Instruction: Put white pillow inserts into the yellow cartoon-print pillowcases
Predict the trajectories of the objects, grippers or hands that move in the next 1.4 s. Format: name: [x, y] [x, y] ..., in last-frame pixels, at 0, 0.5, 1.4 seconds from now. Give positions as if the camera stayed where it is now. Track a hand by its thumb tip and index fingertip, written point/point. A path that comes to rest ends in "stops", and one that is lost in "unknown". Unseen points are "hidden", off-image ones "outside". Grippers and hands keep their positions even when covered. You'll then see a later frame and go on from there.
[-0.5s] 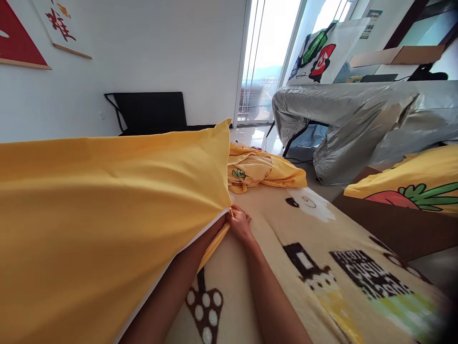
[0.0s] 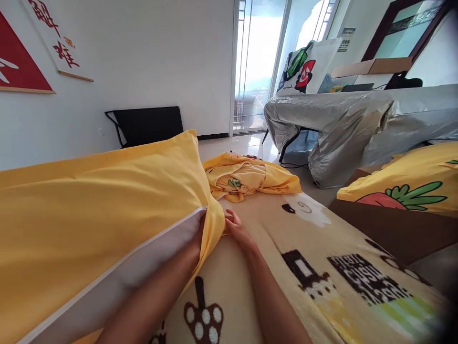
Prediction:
yellow cartoon-print pillowcase: [100, 218] [76, 254] [154, 263]
right hand: [225, 219]/[222, 213] [224, 222]/[228, 228] outside

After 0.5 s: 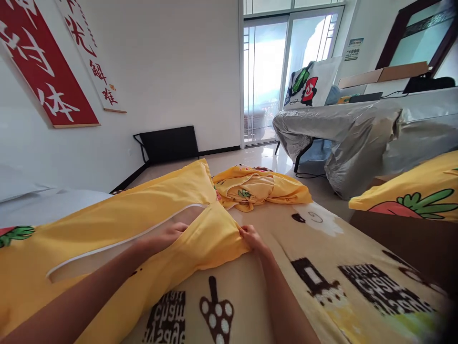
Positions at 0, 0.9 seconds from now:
yellow cartoon-print pillowcase: [125, 244] [179, 251]
left hand: [192, 227]/[194, 236] [148, 193]/[150, 193]
right hand: [234, 229]/[238, 234] outside

